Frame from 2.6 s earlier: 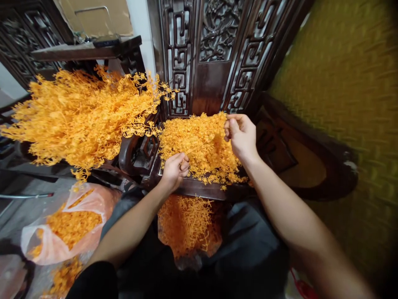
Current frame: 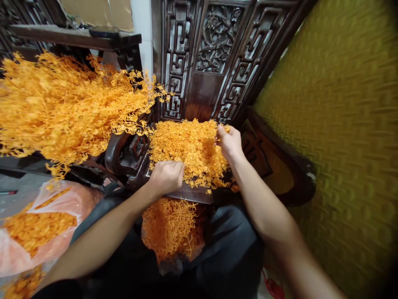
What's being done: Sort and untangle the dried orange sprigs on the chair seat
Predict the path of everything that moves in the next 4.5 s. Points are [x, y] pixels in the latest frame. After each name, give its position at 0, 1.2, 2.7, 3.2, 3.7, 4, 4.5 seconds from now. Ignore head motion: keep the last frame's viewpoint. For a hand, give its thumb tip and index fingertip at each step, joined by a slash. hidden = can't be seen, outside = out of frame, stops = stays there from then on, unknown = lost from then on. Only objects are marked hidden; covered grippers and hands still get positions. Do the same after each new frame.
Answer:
thin orange sprig stem: [185, 164] [183, 158] [181, 159] [176, 160] [185, 159] [174, 160] [184, 156]
left hand: [185, 169]/[180, 175] [176, 150]/[174, 158] [173, 149]/[168, 158] [170, 148]/[169, 153] [180, 148]/[178, 156] [169, 145]/[167, 152] [178, 144]/[176, 152]
right hand: [213, 126]/[215, 133] [209, 134]/[208, 144] [209, 134]/[211, 143] [191, 153]/[193, 149] [191, 147]/[195, 152] [206, 143]/[210, 145] [187, 147]/[190, 151]

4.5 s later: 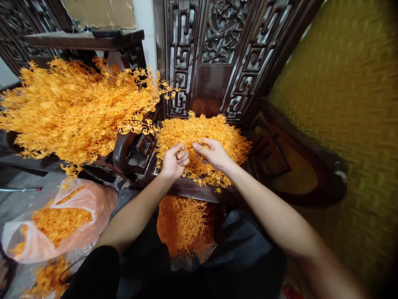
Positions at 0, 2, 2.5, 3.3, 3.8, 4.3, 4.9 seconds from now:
thin orange sprig stem: [190, 154] [183, 163] [184, 165] [186, 160] [173, 167] [172, 158] [183, 155]
left hand: [183, 142]/[182, 150] [182, 163]/[175, 174] [182, 170]/[176, 178] [184, 166]/[178, 175] [174, 167]/[165, 177] [171, 152]/[174, 162] [181, 161]/[181, 168]
right hand: [193, 145]/[196, 149] [231, 121]/[225, 128] [211, 132]/[215, 136] [192, 155]/[197, 155] [230, 135]/[231, 132] [205, 120]/[214, 115] [182, 163]/[183, 149]

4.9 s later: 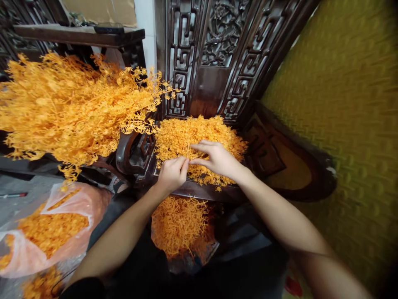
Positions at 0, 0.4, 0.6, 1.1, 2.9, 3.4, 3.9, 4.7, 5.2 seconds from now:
thin orange sprig stem: [188, 154] [190, 157] [180, 163] [176, 158] [185, 161] [198, 222] [190, 202] stops
branched orange flower sprig: hidden hidden hidden hidden hidden hidden hidden [52, 73] outside
left hand: [187, 161]/[186, 168] [189, 162]/[185, 170] [183, 160]/[177, 171] [185, 156]/[182, 165] [179, 164]/[179, 177] [186, 228]/[186, 229] [174, 218]/[176, 207] [58, 124]/outside [73, 103]/[43, 74]
right hand: [189, 163]/[188, 149] [199, 151]/[196, 153] [225, 134]/[220, 133] [214, 130]/[211, 124] unknown

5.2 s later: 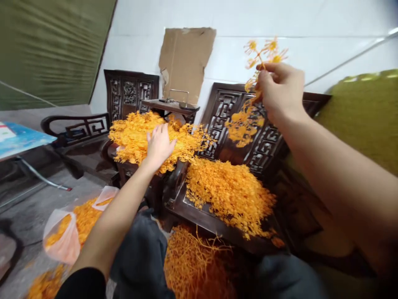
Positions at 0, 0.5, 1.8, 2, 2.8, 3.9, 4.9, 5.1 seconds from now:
branched orange flower sprig: [255, 93] [283, 163] [251, 214] [255, 201] [257, 210] [241, 199] [242, 201] [241, 195]
left hand: [176, 138]/[168, 123] [254, 176]/[245, 175] [235, 191]/[234, 178] [243, 196]/[247, 193] [221, 178]/[224, 171] [235, 191]/[237, 183] [234, 190]/[236, 177] [237, 186]/[239, 182]
right hand: [260, 71]/[252, 70] [288, 156]/[275, 151] [250, 208]/[249, 211] [253, 193]/[252, 196] [257, 203]/[252, 206] [244, 191]/[243, 192] [245, 192]/[244, 189] [247, 200]/[242, 195]

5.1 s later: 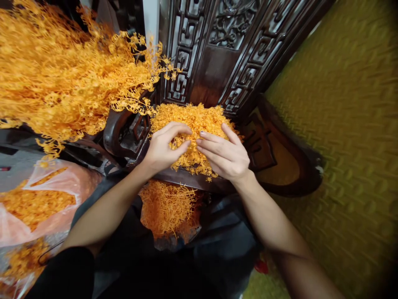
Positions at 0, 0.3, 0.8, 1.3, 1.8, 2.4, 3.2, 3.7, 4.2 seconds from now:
branched orange flower sprig: [193, 152] [192, 158] [187, 154] [193, 164] [198, 155] [196, 159] [191, 159] [191, 159] [188, 158]
left hand: [188, 141]/[192, 134] [191, 148]/[197, 149] [182, 143]/[186, 139] [177, 139]/[187, 131] [193, 153]/[189, 151] [194, 152]/[196, 152] [186, 142]/[186, 152] [190, 147]/[196, 141] [184, 138]/[196, 136]
right hand: [200, 156]/[194, 151] [204, 163]/[193, 165] [208, 151]/[226, 135] [194, 151]/[195, 146] [206, 155]/[203, 130] [204, 144]/[202, 146] [202, 138]/[202, 157] [190, 142]/[193, 150] [182, 154]/[186, 139]

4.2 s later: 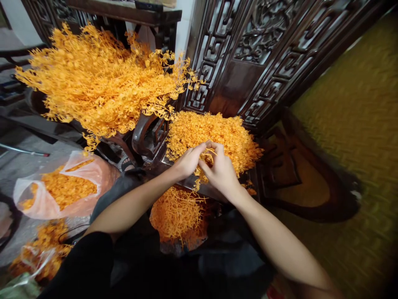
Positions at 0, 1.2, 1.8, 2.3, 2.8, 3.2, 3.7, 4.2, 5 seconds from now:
branched orange flower sprig: [205, 163] [203, 170] [214, 171] [213, 165] [220, 166] [217, 172] [226, 183] [218, 178] [216, 182]
left hand: [204, 144]/[215, 143] [194, 133]/[197, 130] [213, 148]/[207, 145] [211, 158]/[208, 162] [194, 145]/[201, 127] [211, 159]/[223, 151] [211, 173]/[215, 168] [206, 165]/[207, 158] [202, 171]/[199, 171]
right hand: [201, 158]/[205, 145] [196, 163]/[199, 166] [207, 163]/[205, 162] [215, 157]/[216, 155] [216, 155]/[216, 155] [212, 165]/[209, 164] [216, 182]/[209, 181] [210, 162]/[211, 167] [210, 175]/[202, 150]

